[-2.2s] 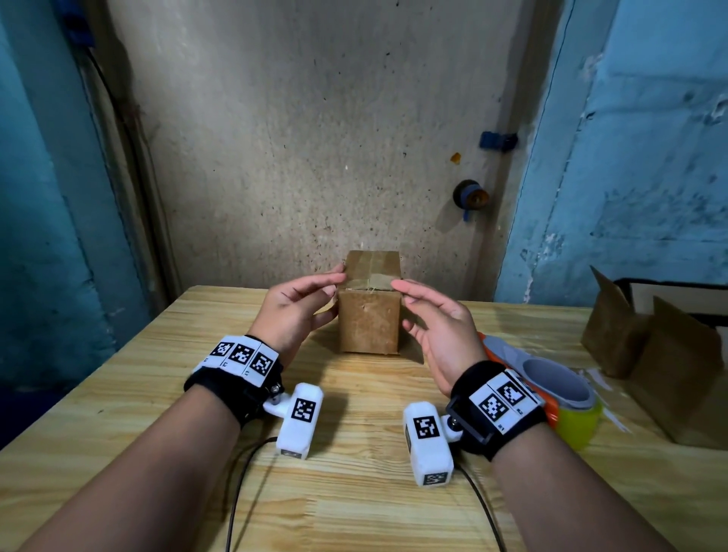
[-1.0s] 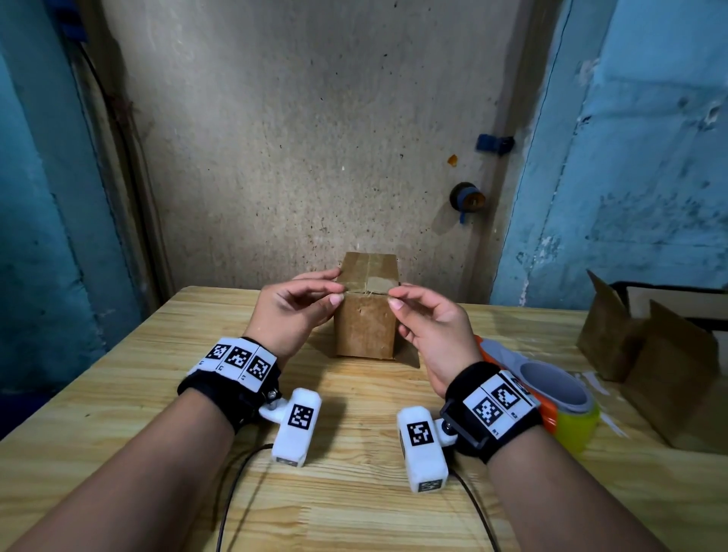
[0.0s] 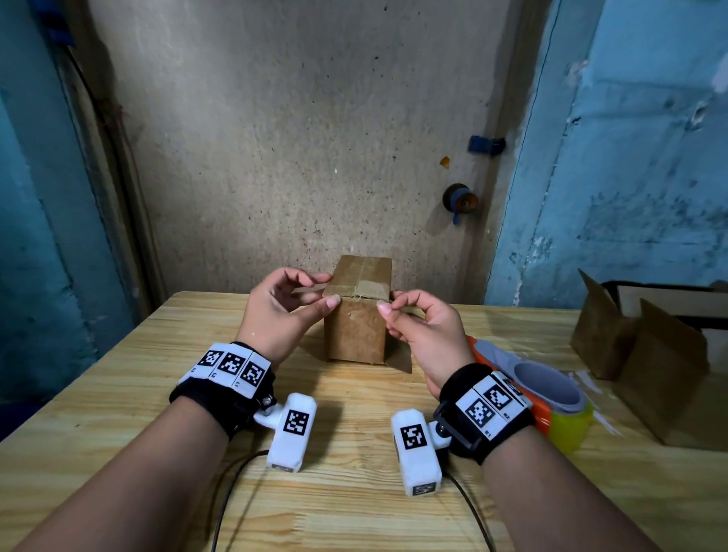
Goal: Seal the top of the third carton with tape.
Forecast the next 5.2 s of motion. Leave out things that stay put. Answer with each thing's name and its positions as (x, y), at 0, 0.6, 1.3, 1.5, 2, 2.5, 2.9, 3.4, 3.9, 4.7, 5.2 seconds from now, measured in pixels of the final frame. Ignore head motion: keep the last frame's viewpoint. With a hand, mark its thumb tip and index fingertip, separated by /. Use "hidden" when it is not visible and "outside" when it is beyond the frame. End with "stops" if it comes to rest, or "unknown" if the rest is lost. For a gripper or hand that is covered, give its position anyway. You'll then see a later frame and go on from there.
left hand: (332, 303)/(313, 292) (329, 284)/(333, 307) (339, 288)/(335, 297) (341, 290)/(336, 298) (344, 287)/(340, 297) (348, 293)/(343, 300) (347, 301)/(342, 308) (348, 310)/(336, 322) (349, 307)/(336, 321) (354, 308)/(341, 296) (355, 315)/(345, 298)
right hand: (380, 309)/(390, 310) (392, 285)/(381, 308) (380, 288)/(379, 290) (379, 290)/(381, 287) (379, 291)/(377, 294) (380, 293)/(377, 300) (381, 299)/(376, 306) (379, 310)/(378, 318) (377, 310)/(379, 312) (360, 302)/(376, 292) (362, 312)/(381, 296)

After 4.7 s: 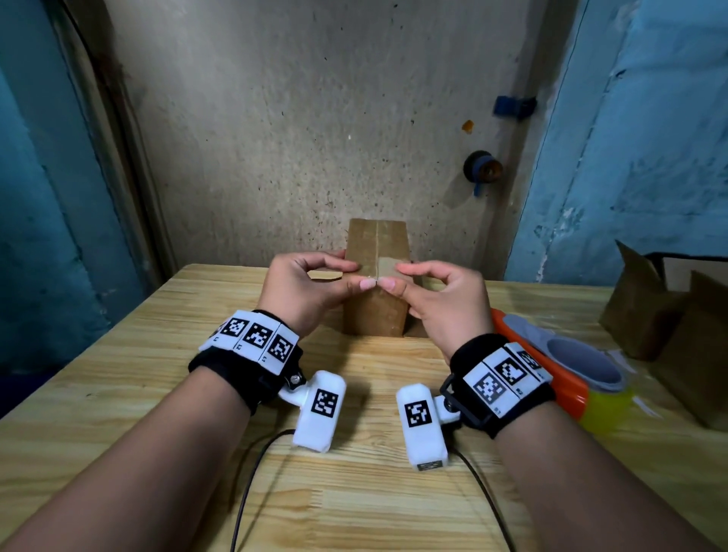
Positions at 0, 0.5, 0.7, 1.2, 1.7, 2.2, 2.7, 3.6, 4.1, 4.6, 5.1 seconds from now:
small taped cardboard carton: (377, 278) (378, 280) (379, 280) (375, 277) (372, 280) (384, 284) (390, 283) (373, 281) (370, 297) (360, 295) (374, 289)
left hand: (372, 279)/(357, 267) (372, 287)/(362, 269) (375, 280)/(361, 264) (365, 282)/(354, 266) (375, 278)/(356, 267) (371, 289)/(363, 270) (380, 284)/(374, 263) (348, 253)/(348, 254) (317, 234)/(328, 242) (323, 246)/(291, 235) (345, 259)/(354, 249)
right hand: (379, 272)/(395, 263) (380, 283)/(400, 268) (388, 298)/(400, 267) (389, 296)/(395, 264) (391, 282)/(398, 263) (382, 291)/(399, 268) (387, 278)/(403, 261) (380, 278)/(384, 264) (390, 277)/(418, 244) (370, 283)/(394, 251) (396, 268)/(388, 263)

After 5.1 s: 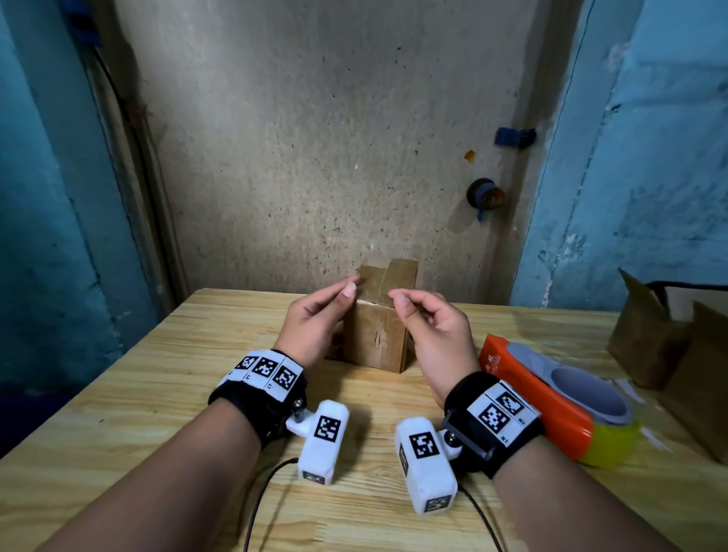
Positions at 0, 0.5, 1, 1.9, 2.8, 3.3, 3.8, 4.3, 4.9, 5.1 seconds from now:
small taped cardboard carton: (379, 315) (379, 314) (378, 307) (365, 297) stops
orange tape dispenser: (561, 401) (561, 401) (561, 401) (511, 388) (498, 392) (503, 405) (492, 401) (494, 408) (486, 402) (495, 401)
left hand: (351, 287)/(360, 277) (356, 288)/(359, 286) (355, 239)/(370, 252) (426, 363)/(426, 364) (434, 368)/(450, 364) (443, 385)/(459, 388) (438, 386)/(450, 384) (428, 375)/(440, 381) (429, 374)/(418, 350) (435, 377)/(436, 370)
right hand: (399, 296)/(392, 291) (397, 290)/(389, 292) (410, 263)/(406, 289) (515, 407)/(523, 380) (482, 385)/(479, 359) (497, 426)/(487, 373) (469, 415)/(484, 363) (443, 427)/(488, 400) (438, 416)/(484, 395) (445, 416)/(481, 386)

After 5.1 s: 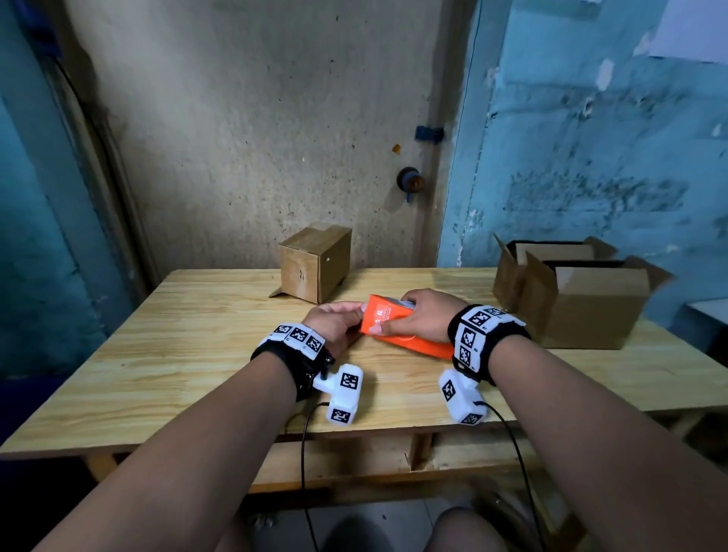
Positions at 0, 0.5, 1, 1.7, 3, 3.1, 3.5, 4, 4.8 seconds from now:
orange tape dispenser: (408, 327) (417, 330) (414, 334) (423, 344) (394, 338) (398, 336) (423, 329) (426, 324) (437, 333)
strip of clear tape: hidden hidden (364, 316) (364, 314) (337, 317) (334, 322) (350, 318) (353, 321) (355, 319)
left hand: (367, 314)/(369, 311) (372, 300)/(371, 304) (372, 304)/(361, 311) (352, 303)/(357, 314) (333, 302)/(327, 314) (329, 301)/(325, 312) (326, 304)/(323, 308) (329, 308)/(325, 307) (327, 311)/(324, 312)
right hand: (369, 330)/(398, 317) (378, 331)/(417, 330) (375, 338)/(409, 324) (382, 344)/(412, 333) (356, 336)/(399, 336) (363, 334)/(407, 334) (382, 333)/(419, 330) (387, 327)/(414, 327) (400, 338)/(403, 315)

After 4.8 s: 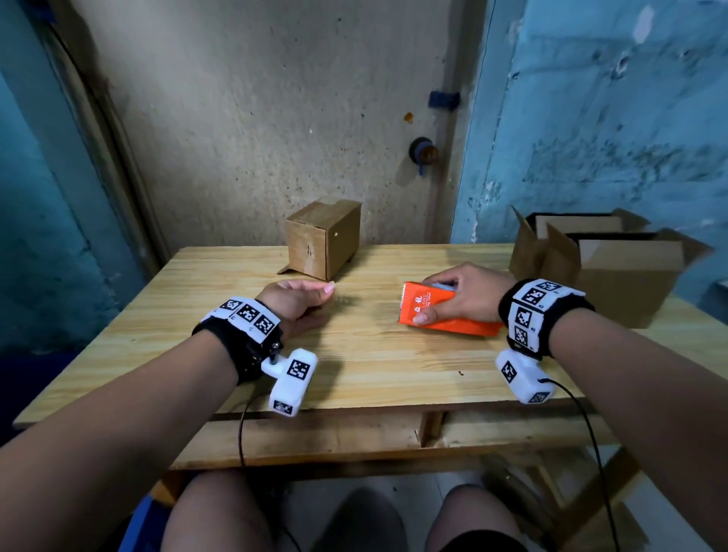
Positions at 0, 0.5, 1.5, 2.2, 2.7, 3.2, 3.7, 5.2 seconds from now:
orange tape dispenser: (449, 310) (446, 310) (439, 295) (451, 286) (455, 292) (448, 293) (449, 292) (418, 294)
strip of clear tape: (364, 296) (357, 291) (358, 288) (382, 265) (379, 265) (382, 272) hidden (356, 282)
left hand: (335, 287)/(331, 289) (328, 277)/(325, 280) (336, 288)/(325, 290) (366, 254)/(350, 238) (358, 244)/(344, 257) (371, 258)/(361, 267) (418, 270)/(408, 280) (334, 268)/(323, 273)
right hand: (410, 314)/(414, 291) (414, 324)/(410, 281) (407, 284)/(407, 280) (409, 279)/(421, 279) (408, 287)/(425, 284) (401, 290)/(421, 292) (398, 284)/(435, 297) (379, 295)/(423, 294)

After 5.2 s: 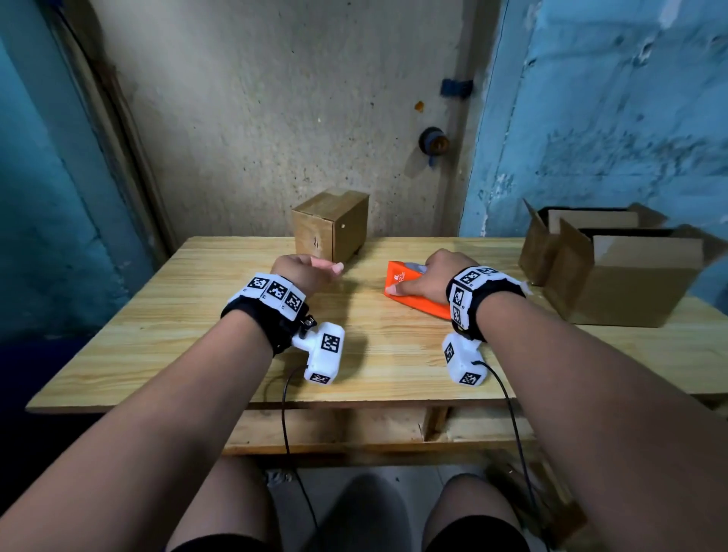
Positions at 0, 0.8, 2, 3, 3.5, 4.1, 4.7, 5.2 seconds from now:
small taped cardboard carton: (331, 225) (331, 225) (331, 225) (341, 236) (345, 241) (318, 239) stops
orange tape dispenser: (425, 289) (450, 275) (431, 260) stops
strip of clear tape: (363, 275) (432, 262) (239, 239) (259, 231) (271, 226) (287, 233) (303, 240) (322, 226)
left hand: (341, 261)/(330, 266) (424, 254)/(414, 254) (225, 218)/(236, 236) (234, 210)/(245, 233) (232, 194)/(254, 220) (283, 200)/(281, 232) (293, 204)/(288, 231) (284, 215)/(292, 221)
right hand: (385, 289)/(430, 288) (430, 264)/(445, 264) (383, 189)/(406, 195) (374, 204)/(367, 223) (391, 205)/(379, 211) (352, 217)/(339, 234) (334, 235)/(332, 241) (359, 216)/(347, 221)

